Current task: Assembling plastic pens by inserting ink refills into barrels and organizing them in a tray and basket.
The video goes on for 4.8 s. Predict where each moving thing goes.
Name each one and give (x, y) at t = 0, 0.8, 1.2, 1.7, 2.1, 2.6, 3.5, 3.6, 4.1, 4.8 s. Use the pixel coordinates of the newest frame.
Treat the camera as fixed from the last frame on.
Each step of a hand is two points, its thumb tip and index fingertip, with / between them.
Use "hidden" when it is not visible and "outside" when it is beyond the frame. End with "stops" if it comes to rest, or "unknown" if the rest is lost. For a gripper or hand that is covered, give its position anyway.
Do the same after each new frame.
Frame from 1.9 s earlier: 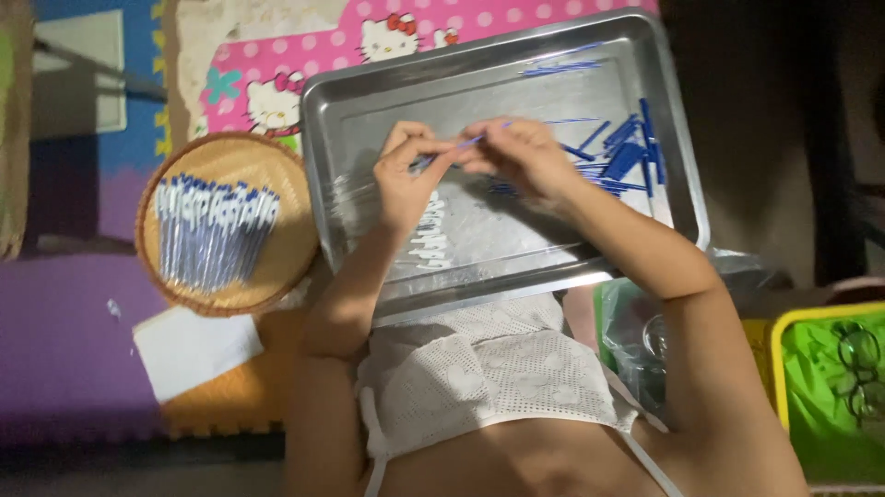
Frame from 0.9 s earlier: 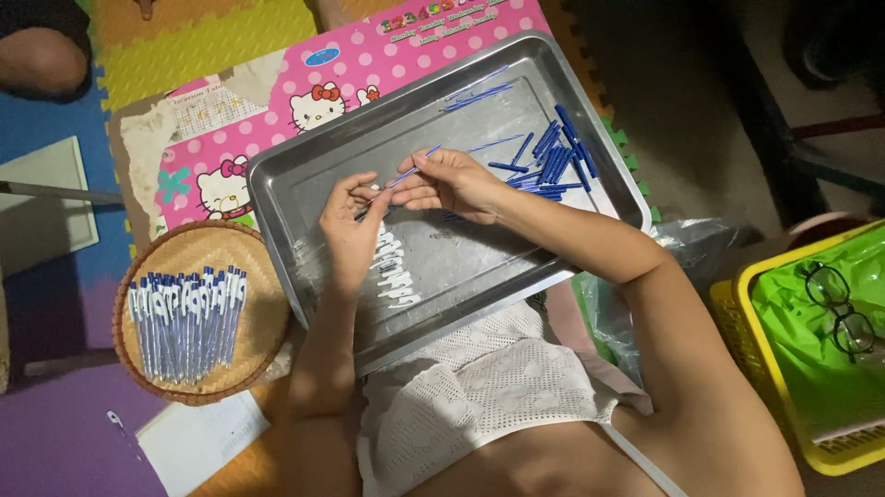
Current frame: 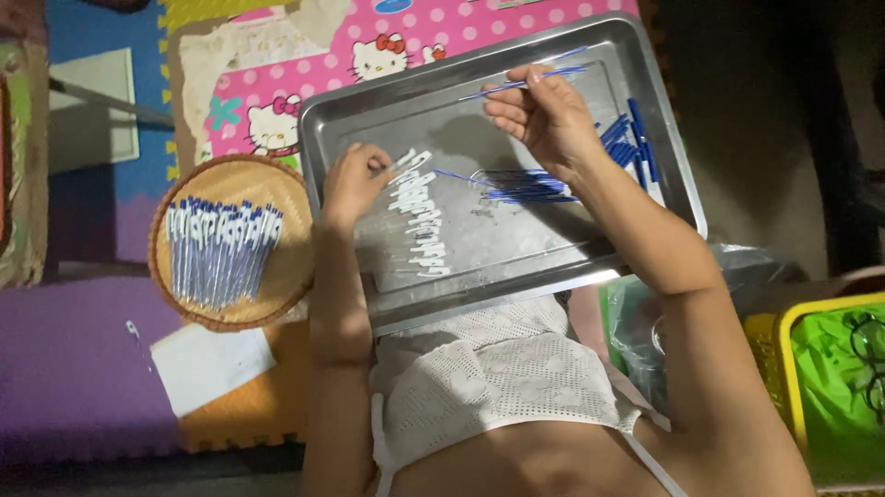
thin blue ink refill: (520, 84) (497, 116) (491, 135) hidden hidden hidden hidden hidden hidden hidden
clear pen barrel with white clip: (387, 175) (422, 152) (462, 168) (460, 164) (410, 144) (431, 155) (453, 170) (454, 171) (478, 200) (483, 196)
blue plastic pen plunger: hidden hidden hidden hidden hidden (525, 147) (498, 166) (494, 169) (537, 133) (523, 137)
left hand: (388, 177)/(386, 169) (429, 159)/(425, 145) (462, 174)/(463, 159) (460, 169)/(463, 146) (407, 144)/(415, 118) (430, 160)/(438, 136) (452, 178)/(462, 150) (453, 176)/(462, 152) (474, 207)/(487, 198) (477, 198)/(495, 184)
right hand: (534, 73)/(515, 74) (512, 102)/(494, 108) (486, 135)/(483, 104) (483, 136)/(467, 103) (545, 145)/(541, 138) (541, 161)/(527, 151) (509, 175)/(497, 166) (506, 178)/(498, 167) (547, 124)/(542, 118) (527, 129)/(527, 122)

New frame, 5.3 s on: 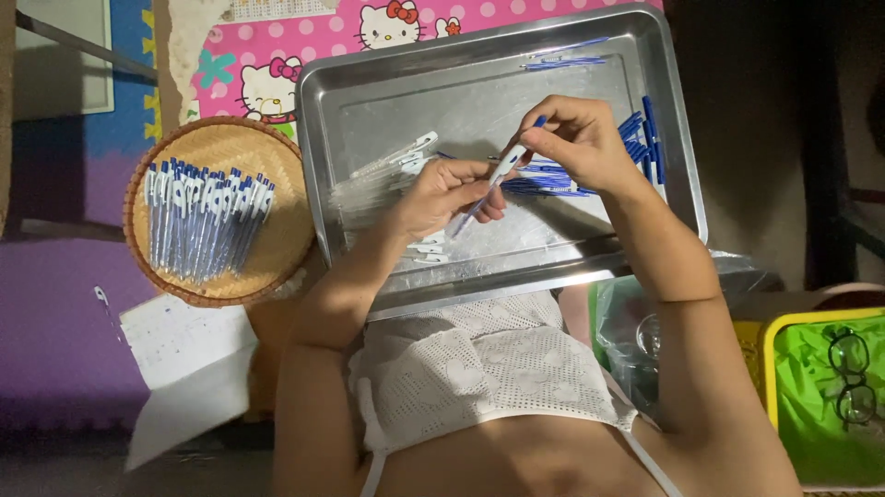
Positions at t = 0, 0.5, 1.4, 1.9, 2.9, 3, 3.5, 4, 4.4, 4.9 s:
clear pen barrel with white clip: (489, 188) (504, 162) (513, 194) (509, 171) (509, 157) (509, 158) (511, 158) (509, 157) stops
blue plastic pen plunger: (535, 127) (547, 106) (545, 149) (541, 138) (538, 119) (538, 123) (540, 124) (539, 128) (536, 130) (536, 116)
left hand: (491, 184)/(511, 165) (492, 189)/(512, 168) (504, 227)/(514, 200) (502, 198)/(504, 188) (500, 185)/(504, 186) (498, 182)/(501, 183) (499, 183)/(501, 187) (498, 189)/(494, 196) (499, 182)/(501, 185) (493, 181)/(501, 170)
right hand: (557, 102)/(551, 92) (554, 104)/(547, 88) (504, 209)/(511, 123) (513, 171)/(487, 155) (485, 166)/(486, 151) (483, 167)/(487, 153) (540, 113)/(493, 154) (491, 165)/(488, 152) (488, 162)/(483, 147) (489, 154)/(483, 127)

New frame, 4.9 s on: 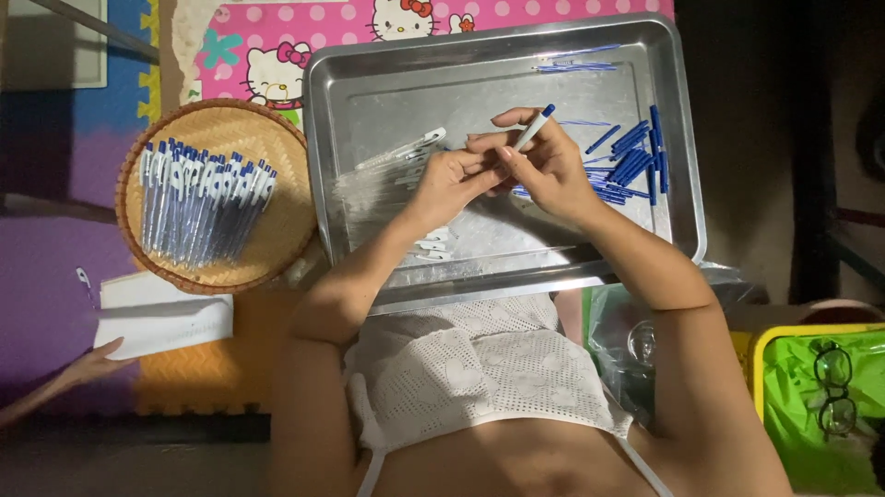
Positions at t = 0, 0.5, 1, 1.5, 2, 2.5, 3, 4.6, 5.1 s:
clear pen barrel with white clip: (519, 145) (512, 150) (507, 134) (387, 135) (225, 130) (258, 197) (282, 247) stops
blue plastic pen plunger: (548, 110) (548, 107) (549, 103) (422, 114) (248, 88) (283, 161) (309, 215) stops
bunch of blue ink refills: (570, 182) (570, 182) (570, 182) (570, 182) (570, 182) (570, 182) (570, 182) (570, 198) (557, 199)
left hand: (502, 174)/(510, 163) (505, 167)/(505, 170) (486, 164)/(495, 136) (380, 143)/(381, 127) (224, 148)/(230, 140) (223, 216)/(208, 201) (239, 218)/(221, 204) (584, 187)/(584, 179) (533, 216)/(533, 205)
right hand: (503, 146)/(498, 118) (545, 101)/(504, 146) (499, 144)/(497, 91) (597, 90)/(600, 47) (609, 80)/(607, 44) (600, 82)/(596, 51) (640, 72)/(642, 71) unknown

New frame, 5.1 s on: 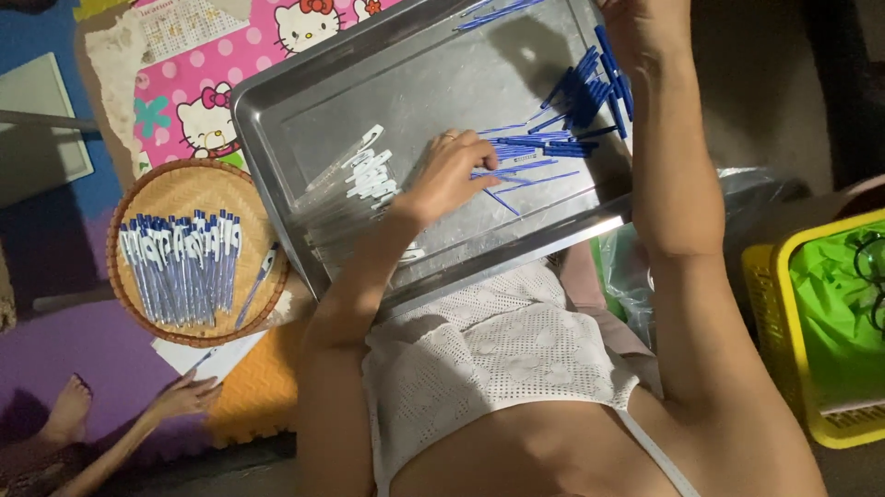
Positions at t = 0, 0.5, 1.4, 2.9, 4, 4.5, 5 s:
thin blue ink refill: hidden hidden (494, 59) (459, 117) (461, 87) (463, 75) (461, 80)
bunch of blue ink refills: (514, 155) (490, 160) stops
left hand: (493, 181)/(490, 170) (481, 172)/(482, 163) (454, 164)/(446, 155) (423, 160)/(411, 146) (404, 145)/(390, 121) (365, 154)/(369, 149) (364, 158)/(366, 157)

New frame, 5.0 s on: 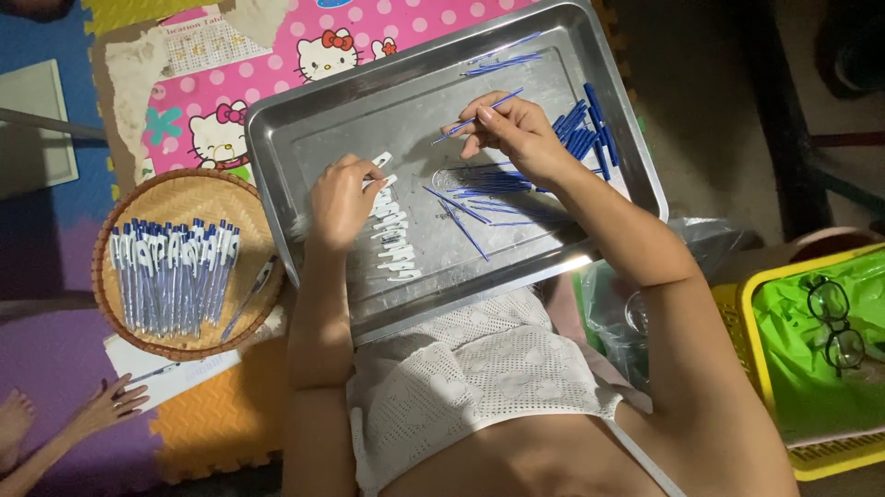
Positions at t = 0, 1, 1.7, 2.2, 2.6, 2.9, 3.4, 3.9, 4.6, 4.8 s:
thin blue ink refill: (478, 117) (483, 110) (474, 122) (471, 132) (473, 134) (472, 140) (479, 136) (471, 128) hidden hidden
clear pen barrel with white clip: (357, 177) (367, 173) (368, 183) (396, 190) (409, 193) (416, 197) (433, 193) (443, 199) (410, 166) (411, 164)
left hand: (376, 183)/(378, 182) (376, 187)/(375, 182) (392, 158)/(394, 154) (427, 173)/(426, 164) (435, 186)/(433, 166) (441, 187)/(436, 168) (443, 192)/(441, 163) (448, 190)/(447, 161) (407, 158)/(400, 135) (410, 159)/(401, 135)
right hand: (482, 115)/(465, 118) (485, 103)/(470, 111) (481, 113)/(462, 118) (476, 126)/(457, 131) (475, 128)/(456, 133) (473, 137)/(456, 145) (473, 138)/(458, 146) (468, 139)/(464, 88) (511, 168)/(510, 156) (474, 230)/(470, 212)

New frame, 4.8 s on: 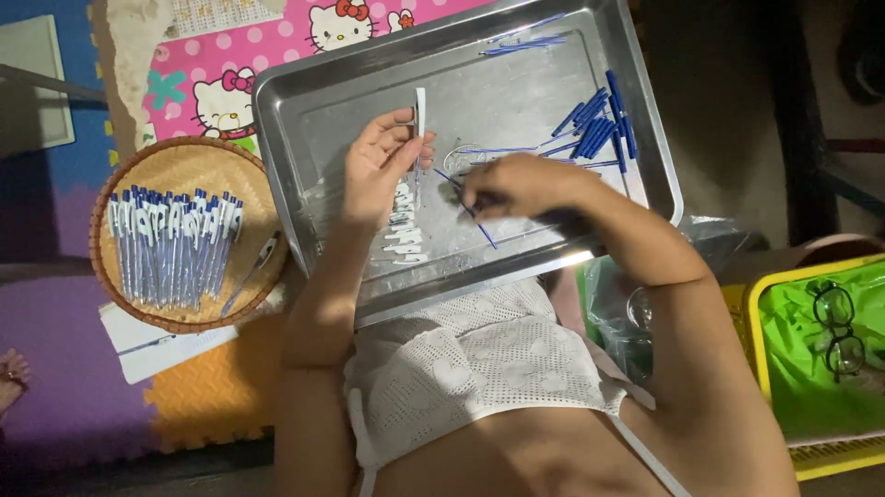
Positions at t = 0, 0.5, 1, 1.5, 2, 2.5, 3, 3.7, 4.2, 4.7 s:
clear pen barrel with white clip: (419, 146) (419, 149) (420, 149) (420, 151) (424, 154) (425, 157) (433, 161) (448, 175) stops
blue plastic pen plunger: hidden hidden hidden hidden (522, 96) (493, 105) (495, 113) (509, 121) (505, 116) (501, 120)
left hand: (419, 141)/(411, 115) (419, 142)/(412, 117) (419, 146)/(412, 117) (419, 151)/(415, 119) (425, 146)/(417, 120) (429, 150)/(431, 124) (437, 156)/(447, 131) (452, 182)/(458, 151) (459, 175)/(463, 149) (462, 175)/(465, 151)
right hand: (480, 218)/(477, 200) (502, 186)/(479, 158) (554, 120)/(540, 111) (592, 120)/(583, 101) (531, 109)/(522, 93) (511, 101)/(491, 99) (511, 112)/(496, 102) (517, 116)/(504, 106) (512, 110)/(496, 92) (505, 120)/(488, 103)

